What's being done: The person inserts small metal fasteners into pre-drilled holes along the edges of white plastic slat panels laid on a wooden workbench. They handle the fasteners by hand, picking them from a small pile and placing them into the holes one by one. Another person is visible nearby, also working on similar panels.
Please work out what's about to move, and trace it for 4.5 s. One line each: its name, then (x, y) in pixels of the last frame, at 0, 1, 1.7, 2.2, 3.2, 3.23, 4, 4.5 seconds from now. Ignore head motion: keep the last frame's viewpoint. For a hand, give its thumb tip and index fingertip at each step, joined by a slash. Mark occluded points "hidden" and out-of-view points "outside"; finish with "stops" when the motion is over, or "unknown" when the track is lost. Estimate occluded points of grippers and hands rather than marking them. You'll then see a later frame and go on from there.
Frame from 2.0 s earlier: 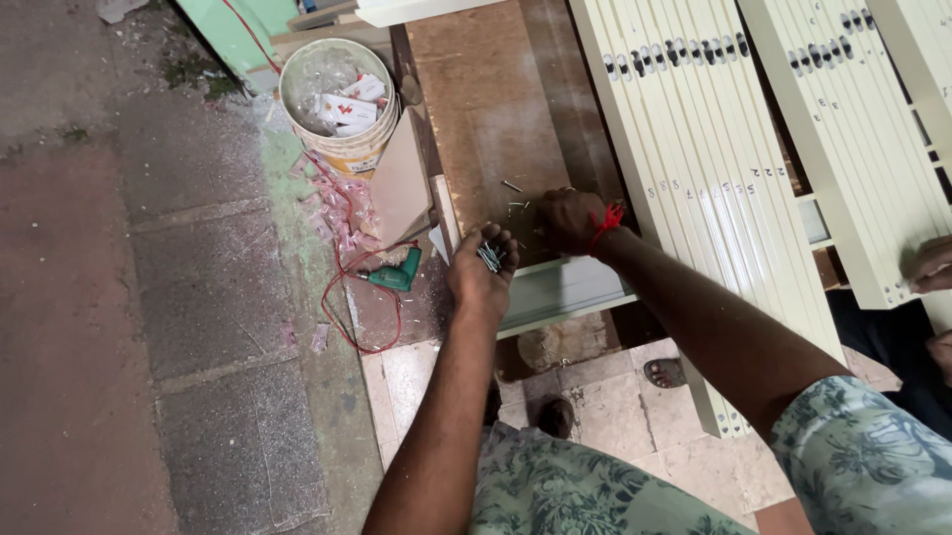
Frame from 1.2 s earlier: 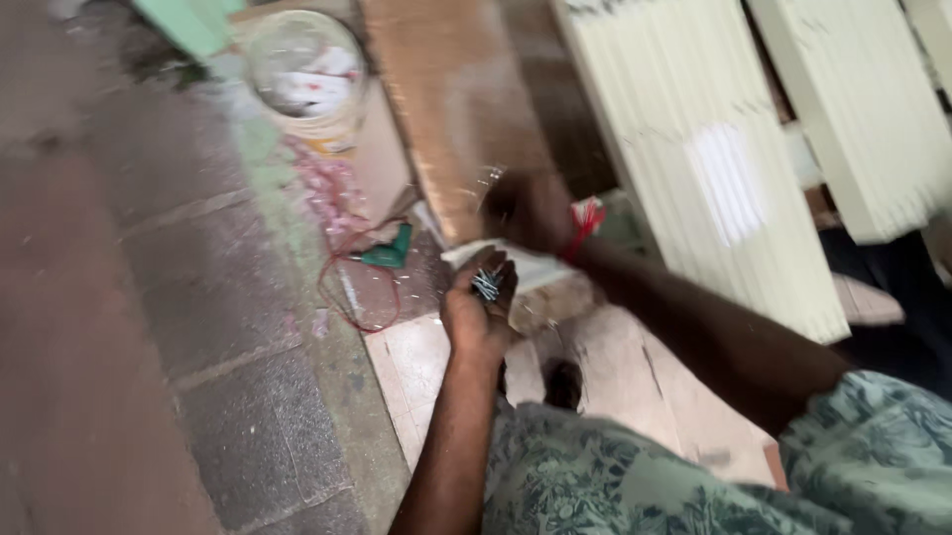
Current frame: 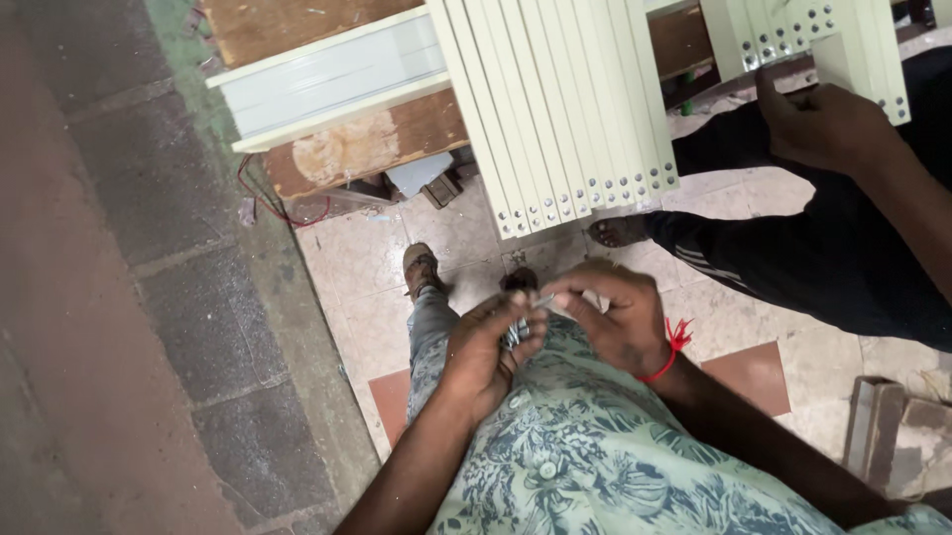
handful of small metal screws: (516, 333) (465, 294) (479, 275) (496, 267) (489, 271) (501, 283) (480, 270) (480, 270)
small metal screw: hidden hidden hidden hidden (529, 262) (525, 258) (520, 215) hidden
left hand: (513, 299)/(526, 297) (443, 268)/(479, 258) (439, 242)/(474, 233) (478, 236)/(500, 233) (512, 256)/(515, 250) (507, 253)/(514, 248) (451, 244)/(489, 236) (446, 244)/(491, 236)
right hand: (558, 295)/(549, 285) (526, 215)/(518, 212) (482, 289)/(462, 259) (501, 250)/(499, 238) (535, 260)/(529, 252) (538, 253)/(533, 244) (538, 220)/(524, 215) (532, 220)/(519, 205)

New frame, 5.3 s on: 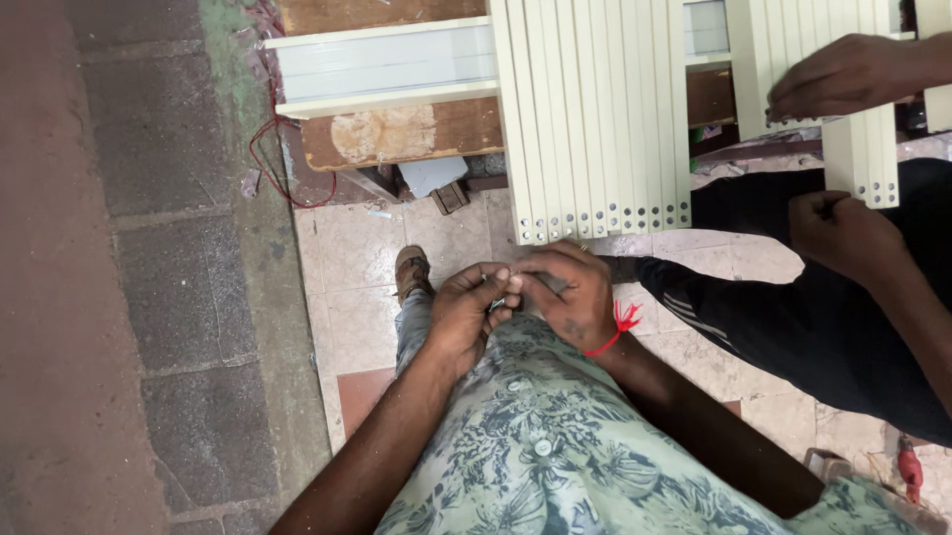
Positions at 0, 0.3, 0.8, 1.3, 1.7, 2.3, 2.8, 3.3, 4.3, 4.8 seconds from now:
handful of small metal screws: (495, 303) (504, 299) (489, 285) (493, 281) (503, 291) (511, 309) (499, 289) (499, 293) (511, 323) (508, 320)
small metal screw: hidden (526, 271) (542, 230) hidden hidden hidden hidden hidden hidden hidden
small metal screw: hidden hidden hidden hidden hidden (528, 287) (543, 240) hidden hidden hidden
left hand: (501, 271)/(510, 272) (506, 271)/(520, 272) (479, 256)/(505, 257) (462, 244)/(512, 252) (472, 245)/(510, 253) (515, 281)/(525, 281) (494, 267)/(509, 258) (494, 264)/(513, 258) (515, 284)/(531, 296) (527, 293)/(531, 294)
right hand: (520, 276)/(518, 263) (539, 271)/(536, 261) (549, 224)/(544, 221) (546, 237)/(543, 214) (508, 276)/(496, 269) (541, 279)/(539, 269) (555, 238)/(549, 235) (553, 242)/(546, 236) (534, 281)/(531, 274) (540, 280)/(531, 273)

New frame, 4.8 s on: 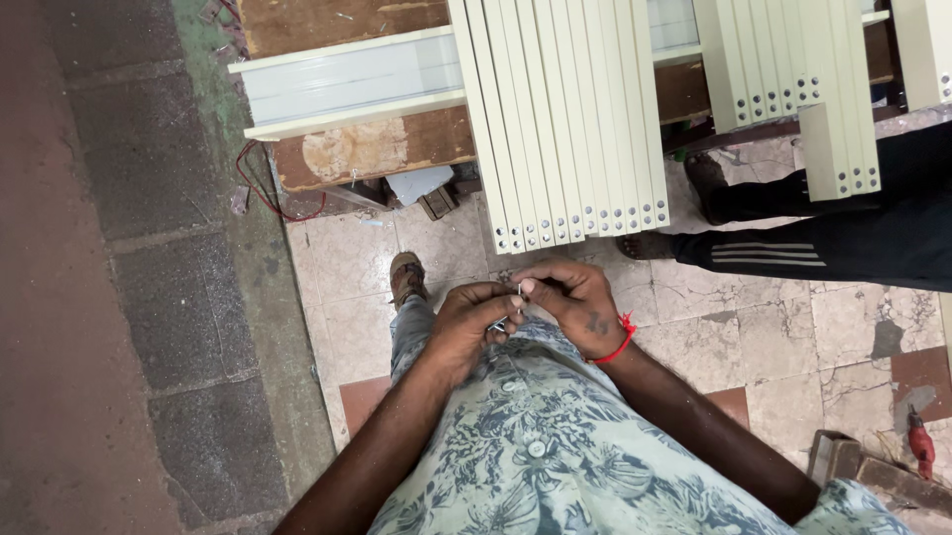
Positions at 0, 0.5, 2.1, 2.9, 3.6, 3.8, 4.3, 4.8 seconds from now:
handful of small metal screws: (498, 325) (495, 301) (496, 304) (501, 313) (489, 313) (485, 312) (473, 312) (420, 300)
small metal screw: (519, 291) (549, 244) hidden hidden hidden hidden hidden hidden
small metal screw: hidden hidden hidden (516, 293) (546, 236) (546, 238) hidden hidden
left hand: (515, 298)/(520, 298) (498, 290)/(512, 275) (480, 275)/(514, 268) (505, 287)/(510, 287) (493, 307)/(503, 283) (490, 307)/(500, 282) (477, 309)/(485, 283) (426, 295)/(435, 269)
right hand: (527, 285)/(518, 278) (554, 250)/(551, 242) (622, 358)/(611, 340) (527, 301)/(523, 287) (562, 237)/(555, 230) (558, 238)/(550, 231) (546, 240)/(537, 235) (494, 233)/(493, 231)

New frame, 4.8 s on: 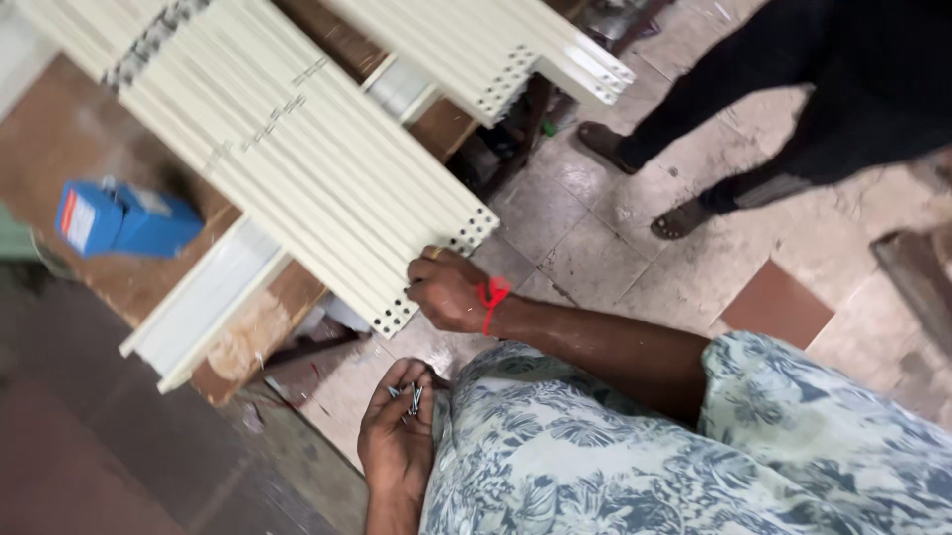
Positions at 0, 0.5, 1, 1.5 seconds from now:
handful of small metal screws: (408, 398) (350, 384) (303, 380) (298, 381)
left hand: (407, 392)/(404, 364) (349, 377)/(346, 347) (304, 374)/(302, 347) (280, 341)/(298, 317)
right hand: (426, 303)/(423, 302) (369, 295)/(367, 289) (316, 318)/(320, 307) (314, 367)/(302, 346)

